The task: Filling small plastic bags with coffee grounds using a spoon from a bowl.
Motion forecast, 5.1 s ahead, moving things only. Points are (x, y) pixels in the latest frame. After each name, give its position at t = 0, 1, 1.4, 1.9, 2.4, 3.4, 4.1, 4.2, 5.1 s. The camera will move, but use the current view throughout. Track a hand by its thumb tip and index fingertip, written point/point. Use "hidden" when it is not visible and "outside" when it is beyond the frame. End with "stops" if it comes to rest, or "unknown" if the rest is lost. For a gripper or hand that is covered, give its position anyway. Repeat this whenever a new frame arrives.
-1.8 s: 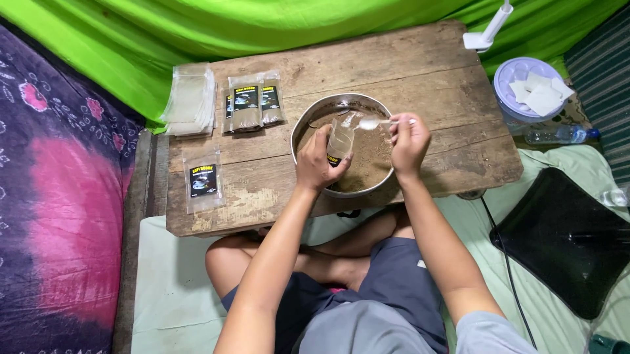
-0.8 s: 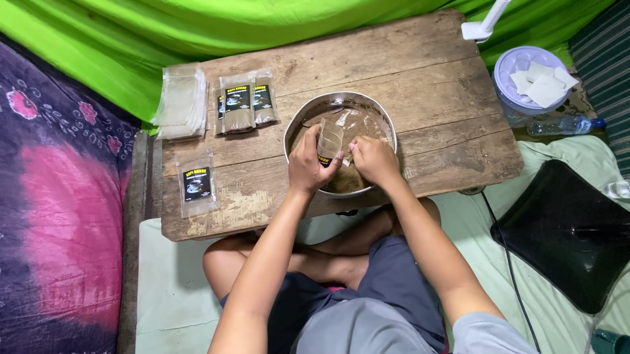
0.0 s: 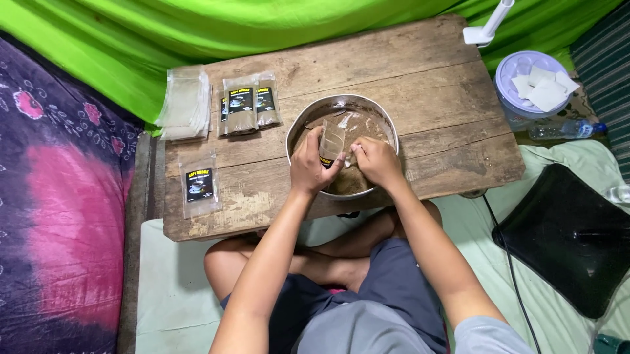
small white plastic spoon: (351, 155) (351, 158) (358, 152) (355, 155) (358, 152) (360, 129) (366, 140) (365, 142) (356, 154)
right hand: (357, 148)/(356, 153) (357, 150)/(357, 154) (362, 141)/(359, 149) (360, 148)/(358, 153) (366, 139)/(360, 149) (366, 119)/(358, 128) (375, 131)/(365, 137) (374, 132)/(365, 138) (354, 149)/(352, 155)

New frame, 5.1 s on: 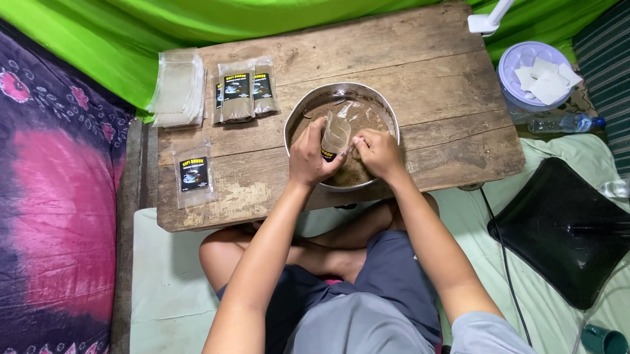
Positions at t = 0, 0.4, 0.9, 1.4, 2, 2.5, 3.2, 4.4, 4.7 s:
small white plastic spoon: (355, 145) (354, 148) (358, 138) (362, 142) (366, 143) (362, 144) (358, 147) (352, 157) (355, 151)
right hand: (353, 139)/(352, 146) (355, 145)/(354, 149) (360, 137)/(357, 137) (360, 141)/(361, 145) (366, 134)/(366, 140) (364, 135)/(365, 142) (358, 137)/(361, 149) (354, 155)/(352, 158) (353, 145)/(356, 151)

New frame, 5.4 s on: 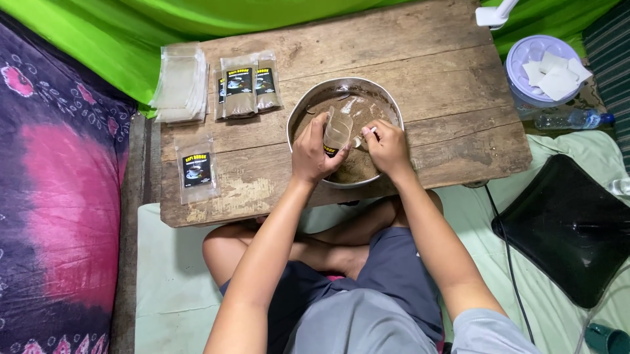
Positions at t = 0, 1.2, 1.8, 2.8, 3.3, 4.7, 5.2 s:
small white plastic spoon: (364, 136) (364, 136) (393, 114) (358, 137) (359, 136) (371, 129) (394, 118)
right hand: (365, 128)/(364, 135) (366, 128)/(363, 137) (412, 103)/(400, 107) (360, 136)/(360, 139) (360, 135)/(360, 139) (380, 121)/(372, 127) (411, 108)/(400, 112)

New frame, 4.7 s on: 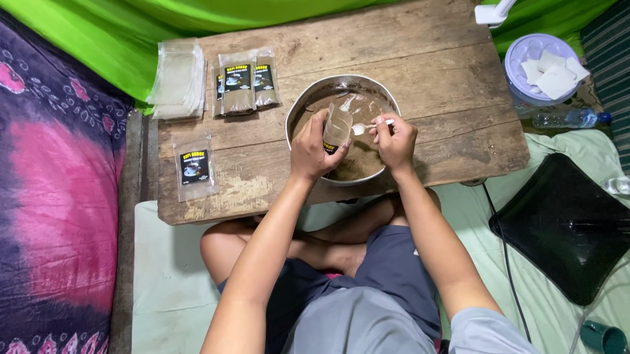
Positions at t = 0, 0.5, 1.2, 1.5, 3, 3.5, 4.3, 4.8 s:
small white plastic spoon: (371, 126) (394, 115) (366, 128) (361, 132) (360, 136) (359, 137) (362, 134) (363, 134)
right hand: (380, 118)/(372, 124) (411, 104)/(400, 108) (377, 118)/(368, 123) (366, 125)/(361, 132) (359, 129)/(358, 134) (361, 131)/(361, 135) (369, 129)/(364, 133) (369, 127)/(365, 134)

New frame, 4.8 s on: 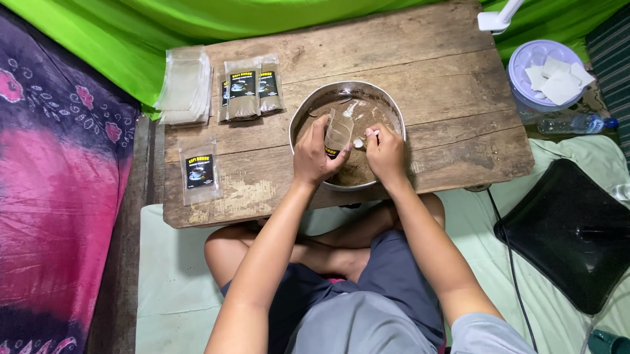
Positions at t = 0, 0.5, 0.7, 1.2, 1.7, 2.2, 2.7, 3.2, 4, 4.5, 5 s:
clear plastic coffee bag with black label: (339, 135) (338, 134) (338, 134) (337, 136) (341, 137) (331, 161) (330, 182) (343, 183) (318, 166) (323, 153) (315, 152)
small white plastic spoon: (366, 138) (363, 142) (363, 140) (381, 129) (362, 129) (368, 139) (362, 145) stops
left hand: (352, 145)/(331, 118) (350, 145)/(330, 118) (350, 144)/(329, 118) (351, 146)/(331, 119) (354, 149)/(334, 121) (357, 168)/(319, 134) (355, 183)/(318, 164) (364, 187)/(333, 164) (324, 167)/(325, 145) (346, 162)/(328, 139) (297, 138)/(326, 119)
right hand: (372, 131)/(368, 137) (366, 132)/(362, 141) (368, 131)/(363, 139) (395, 120)/(384, 125) (359, 122)/(355, 133) (377, 132)/(369, 138) (366, 136)/(362, 145) (367, 137)/(363, 145) stops

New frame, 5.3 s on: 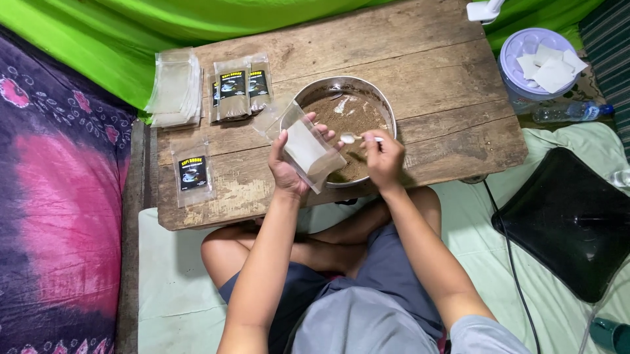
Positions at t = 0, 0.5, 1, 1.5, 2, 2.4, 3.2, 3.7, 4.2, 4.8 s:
clear plastic coffee bag with black label: (303, 148) (306, 143) (316, 126) (330, 127) (332, 136) stops
small white plastic spoon: (360, 139) (365, 156) (356, 136) (353, 137) (353, 140) (357, 135) (363, 126) (357, 130) (349, 138) (350, 139)
left hand: (282, 132)/(312, 113) (294, 129)/(310, 107) (337, 135)/(314, 107) (336, 139)/(317, 103) (335, 154)/(323, 115) (331, 154)/(324, 118) (342, 149)/(326, 116) stops
right hand: (368, 132)/(360, 135) (378, 157)/(368, 155) (359, 128)/(359, 135) (353, 133)/(351, 137) (356, 133)/(358, 140) (361, 127)/(358, 134) (371, 115)/(364, 122) (366, 122)/(360, 124) (351, 132)/(348, 133) (355, 140)/(351, 137)

